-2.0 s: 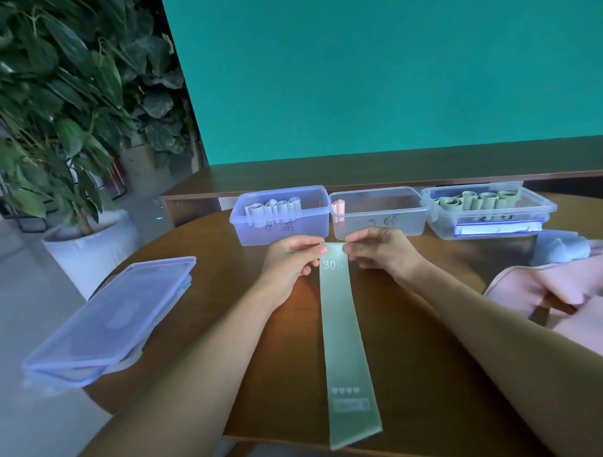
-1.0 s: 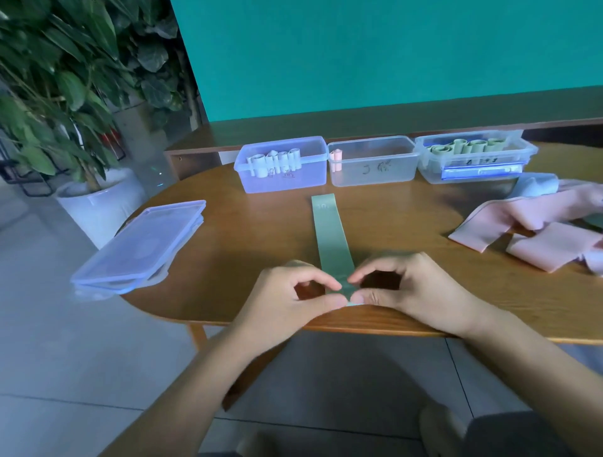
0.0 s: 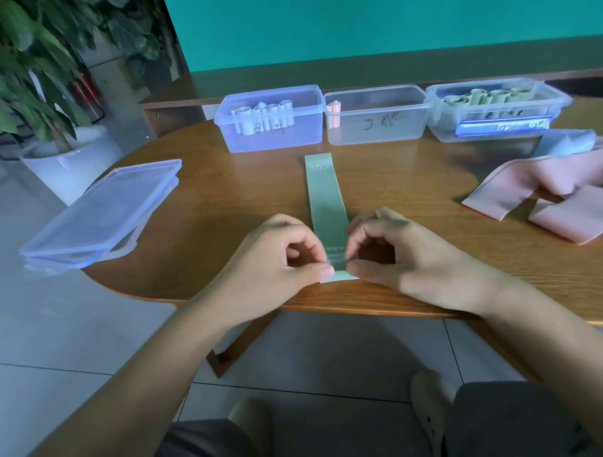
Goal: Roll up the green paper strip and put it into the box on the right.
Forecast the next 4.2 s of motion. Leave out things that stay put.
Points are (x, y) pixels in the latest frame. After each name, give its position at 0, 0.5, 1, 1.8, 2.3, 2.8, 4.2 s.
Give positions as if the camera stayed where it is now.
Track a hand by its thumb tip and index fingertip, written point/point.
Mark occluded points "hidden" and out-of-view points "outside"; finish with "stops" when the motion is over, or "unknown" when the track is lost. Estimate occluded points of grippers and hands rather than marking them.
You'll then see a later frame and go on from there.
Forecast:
green strip: (327, 212) (328, 212) (327, 210) (328, 210) (326, 208) (325, 205) (324, 194)
left hand: (332, 267)/(326, 263) (336, 278)/(336, 270) (335, 264)/(334, 267) (332, 257)/(332, 256) (333, 258)/(336, 248) (327, 247)/(329, 238) (322, 225)/(324, 214)
right hand: (348, 271)/(351, 266) (353, 281)/(349, 277) (349, 265)/(345, 265) (350, 252)/(347, 253) (350, 250)/(342, 254) (350, 244)/(340, 242) (347, 226)/(335, 212)

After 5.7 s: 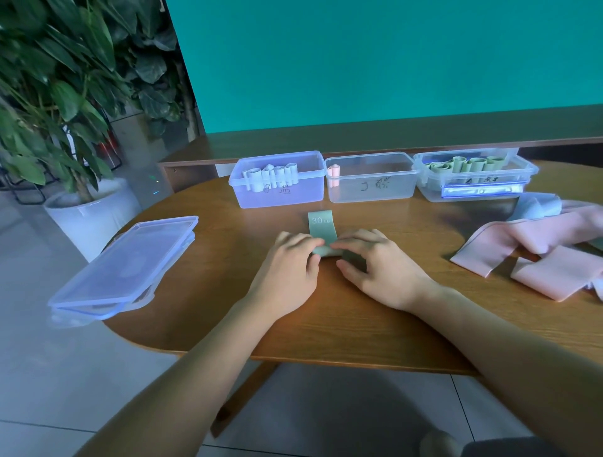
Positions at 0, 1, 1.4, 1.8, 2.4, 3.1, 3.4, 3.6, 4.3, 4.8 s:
green strip: (324, 236) (323, 226) (322, 223) (321, 219) (321, 212) (319, 204) (318, 203) (324, 200) (412, 197) (507, 142)
left hand: (314, 253)/(320, 238) (309, 238)/(317, 220) (309, 235)/(316, 217) (309, 230)/(316, 212) (316, 220)/(316, 201) (321, 209)/(318, 195) (326, 209)/(321, 197) (328, 207)/(321, 204) (405, 210)/(402, 201) (452, 179)/(440, 167)
right hand: (341, 263)/(333, 244) (337, 246)/(328, 225) (334, 241)/(326, 223) (332, 235)/(325, 214) (330, 225)/(326, 210) (332, 207)/(324, 194) (330, 206)/(325, 194) (336, 201)/(331, 192) (417, 204)/(412, 191) (512, 140)/(514, 135)

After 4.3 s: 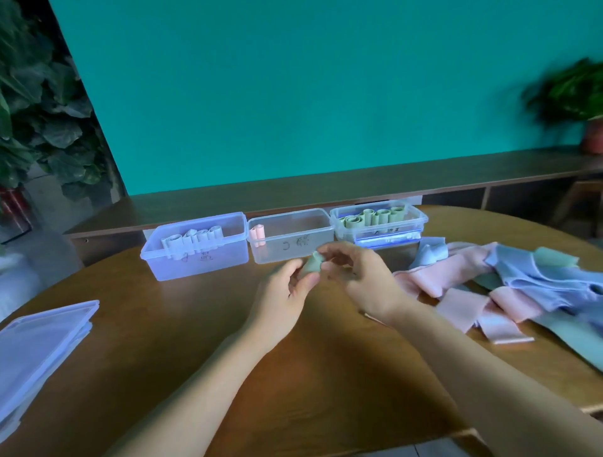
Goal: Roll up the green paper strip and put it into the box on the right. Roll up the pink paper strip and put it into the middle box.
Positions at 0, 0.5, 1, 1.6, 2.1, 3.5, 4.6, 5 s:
green strip: (312, 264) (391, 203) (380, 217) (369, 216) (368, 213) (398, 220) (398, 220) hidden
pink strip: (443, 274) (443, 274) (443, 274) (443, 274) (443, 274) (432, 280) (428, 281) (362, 286)
left hand: (315, 273)/(313, 263) (356, 236)/(346, 224) (354, 231)/(344, 219) (356, 233)/(345, 220) (357, 234)/(345, 222) (371, 320)/(383, 323) (356, 317)/(358, 323) (324, 254)/(332, 261)
right hand: (324, 266)/(318, 254) (398, 199)/(399, 193) (376, 215)/(377, 212) (368, 218)/(373, 218) (374, 223)/(376, 219) (399, 329)/(395, 328) (370, 328)/(375, 316) (346, 261)/(344, 245)

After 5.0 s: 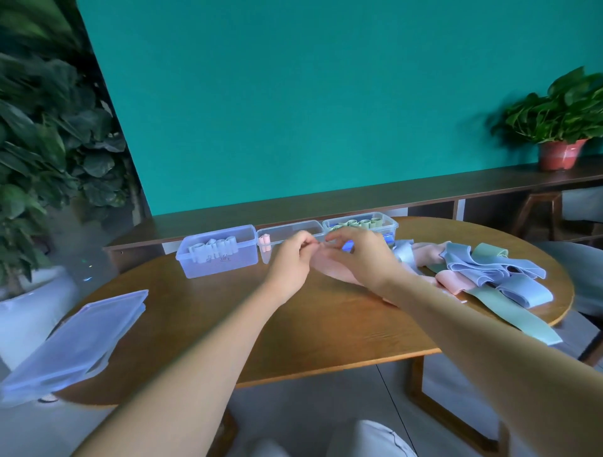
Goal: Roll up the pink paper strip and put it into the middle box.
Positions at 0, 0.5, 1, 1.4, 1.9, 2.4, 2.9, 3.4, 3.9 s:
pink strip: (339, 267) (270, 278) (236, 308) (255, 349) (272, 351) (279, 336) (278, 327) (272, 317) (264, 313)
left hand: (312, 244)/(318, 249) (266, 186)/(270, 190) (216, 185)/(216, 185) (237, 246)/(239, 248) (252, 272)/(256, 271) (254, 270)/(255, 270) (250, 268)/(250, 263) (249, 291)/(241, 285) (274, 363)/(272, 353)
right hand: (326, 247)/(325, 238) (278, 199)/(287, 202) (226, 186)/(240, 188) (247, 250)/(257, 247) (270, 268)/(270, 266) (267, 269)/(267, 267) (268, 266)/(270, 259) (269, 297)/(273, 292) (280, 358)/(278, 347)

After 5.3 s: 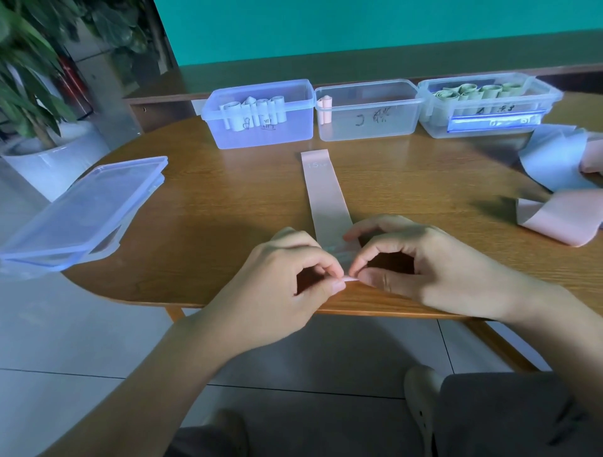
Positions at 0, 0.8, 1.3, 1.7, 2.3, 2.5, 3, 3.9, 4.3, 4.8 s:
pink strip: (328, 209) (328, 209) (329, 208) (328, 206) (328, 204) (326, 203) (325, 199) (324, 194) (323, 189) (322, 188)
left hand: (340, 277)/(340, 273) (337, 263)/(329, 261) (340, 267)/(339, 267) (336, 255)/(336, 258) (332, 251)/(339, 252) (332, 248)/(337, 249) (335, 248)/(342, 240) (329, 238)/(335, 225) (320, 224)/(328, 212) (319, 221)/(329, 208)
right hand: (363, 282)/(350, 281) (357, 266)/(363, 267) (358, 260)/(361, 256) (363, 266)/(354, 262) (362, 255)/(353, 251) (357, 255)/(346, 252) (359, 242)/(346, 235) (355, 242)/(335, 230) (351, 233)/(333, 219) (351, 226)/(332, 215)

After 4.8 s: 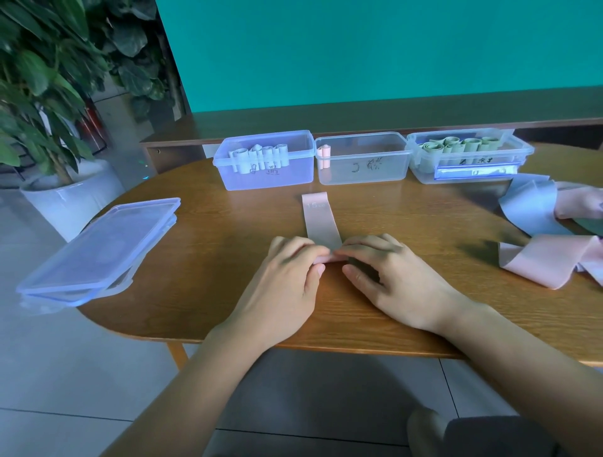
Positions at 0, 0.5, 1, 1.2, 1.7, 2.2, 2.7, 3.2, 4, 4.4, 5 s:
pink strip: (321, 231) (321, 227) (319, 222) (319, 220) (319, 216) (318, 213) (317, 209) (316, 204) (317, 197) (319, 193) (313, 188)
left hand: (318, 263)/(328, 250) (312, 253)/(322, 240) (312, 248)/(324, 234) (313, 242)/(319, 229) (312, 235)/(322, 224) (311, 231)/(319, 215) (310, 224)/(314, 206) (307, 216)/(315, 201) (312, 205)/(315, 183) (311, 200)/(314, 183) (308, 190)/(312, 181)
right hand: (348, 267)/(330, 256) (343, 261)/(331, 248) (339, 254)/(327, 240) (340, 249)/(323, 237) (337, 245)/(322, 228) (334, 238)/(318, 221) (332, 230)/(320, 213) (331, 224)/(319, 207) (325, 213)/(316, 192) (329, 200)/(322, 189) (324, 189)/(317, 183)

